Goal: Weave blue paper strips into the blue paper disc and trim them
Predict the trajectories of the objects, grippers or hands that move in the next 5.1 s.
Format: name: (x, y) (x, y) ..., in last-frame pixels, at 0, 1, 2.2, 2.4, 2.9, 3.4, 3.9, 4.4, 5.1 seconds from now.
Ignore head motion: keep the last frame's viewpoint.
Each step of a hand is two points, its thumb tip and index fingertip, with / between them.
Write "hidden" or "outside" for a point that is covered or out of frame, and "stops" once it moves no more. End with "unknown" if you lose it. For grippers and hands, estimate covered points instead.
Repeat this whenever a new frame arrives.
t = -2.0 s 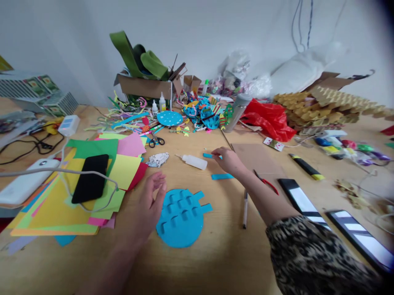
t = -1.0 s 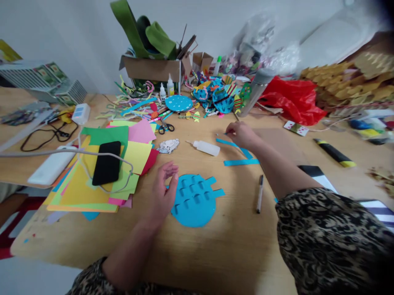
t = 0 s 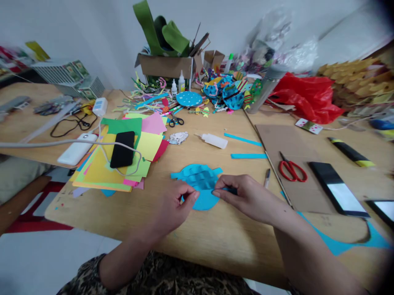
blue paper strip: (212, 191) (204, 192) (201, 195) (201, 195) (201, 195) (201, 195) (201, 195) (201, 195) (207, 191)
left hand: (197, 192)/(193, 202) (176, 208)/(180, 196) (178, 215)/(190, 204) stops
right hand: (213, 193)/(217, 198) (207, 194)/(216, 202) (204, 196)/(209, 202) (204, 196)/(209, 201) (205, 196)/(209, 202) (205, 196)/(208, 201) (204, 197)/(209, 202) (204, 197)/(208, 202) (208, 190)/(209, 195)

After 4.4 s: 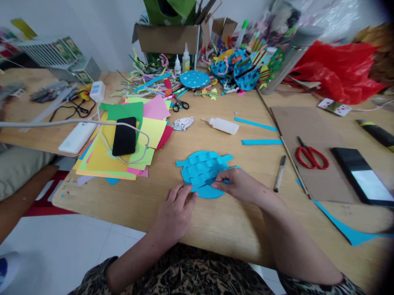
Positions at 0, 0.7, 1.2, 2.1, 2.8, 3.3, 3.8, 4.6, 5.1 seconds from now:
left hand: (189, 202)/(198, 194) (187, 203)/(198, 193) (195, 195)/(199, 192) (203, 191)/(206, 187) (206, 211)/(215, 194) (210, 208)/(212, 190) stops
right hand: (213, 185)/(217, 190) (218, 178)/(219, 183) (221, 186)/(218, 184) (217, 187)/(217, 186) (217, 187)/(214, 187) (217, 186)/(215, 188) stops

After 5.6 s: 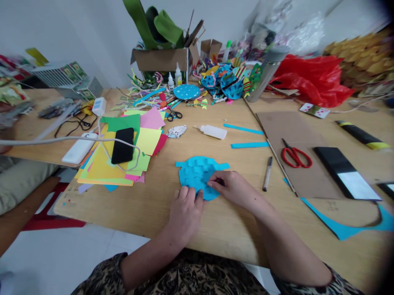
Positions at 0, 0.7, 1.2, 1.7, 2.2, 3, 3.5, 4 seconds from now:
left hand: (203, 201)/(201, 193) (199, 193)/(197, 185) (200, 189)/(203, 175) (199, 201)/(203, 188) (204, 203)/(208, 188) (208, 201)/(206, 186) stops

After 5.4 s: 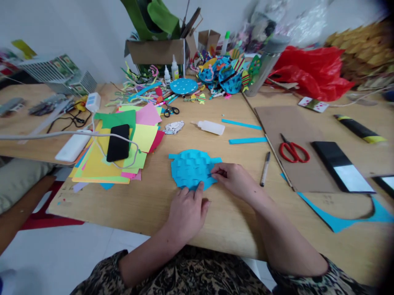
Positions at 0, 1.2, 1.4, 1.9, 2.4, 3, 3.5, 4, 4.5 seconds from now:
left hand: (206, 202)/(203, 184) (208, 184)/(212, 170) (207, 187)/(211, 176) (209, 193)/(214, 180) (211, 196)/(214, 181) stops

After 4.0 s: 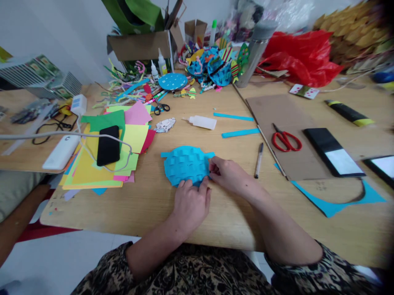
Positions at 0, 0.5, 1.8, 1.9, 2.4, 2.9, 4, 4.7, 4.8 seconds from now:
left hand: (210, 192)/(208, 178) (208, 193)/(209, 178) (169, 181)/(169, 165) (168, 182)/(168, 165) (161, 190)/(158, 168) (166, 193)/(167, 170) (167, 193)/(166, 171) (163, 190)/(163, 168) (158, 184)/(152, 165)
right hand: (214, 174)/(210, 172) (213, 174)/(210, 173) (210, 190)/(202, 180) (211, 190)/(203, 179) (210, 190)/(203, 179) (210, 190)/(204, 178) (211, 190)/(204, 178) (219, 180)/(211, 169) (223, 167)/(218, 155)

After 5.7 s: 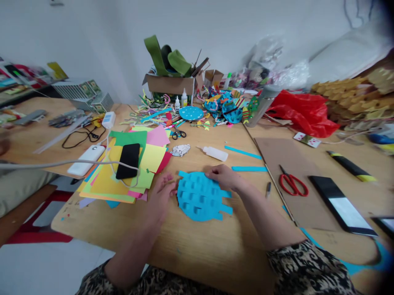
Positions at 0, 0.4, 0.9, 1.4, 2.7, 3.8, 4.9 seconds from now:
blue woven paper disc: (199, 197) (204, 194) (202, 190) (200, 186) (194, 170) (211, 166) (202, 168)
blue paper strip: (201, 210) (204, 207) (203, 203) (202, 198) (198, 176) (215, 176) (206, 177)
left hand: (174, 181)/(171, 174) (199, 171)/(195, 174) (193, 171)/(189, 174) (190, 168)/(186, 171) (179, 162)/(178, 161) (216, 186)/(215, 185) (208, 183)/(207, 175)
right hand: (204, 174)/(214, 180) (213, 172)/(218, 178) (221, 160)/(216, 170) (216, 173)/(221, 178) (229, 183)/(226, 189) (219, 185)/(216, 189) (214, 193)/(208, 178)

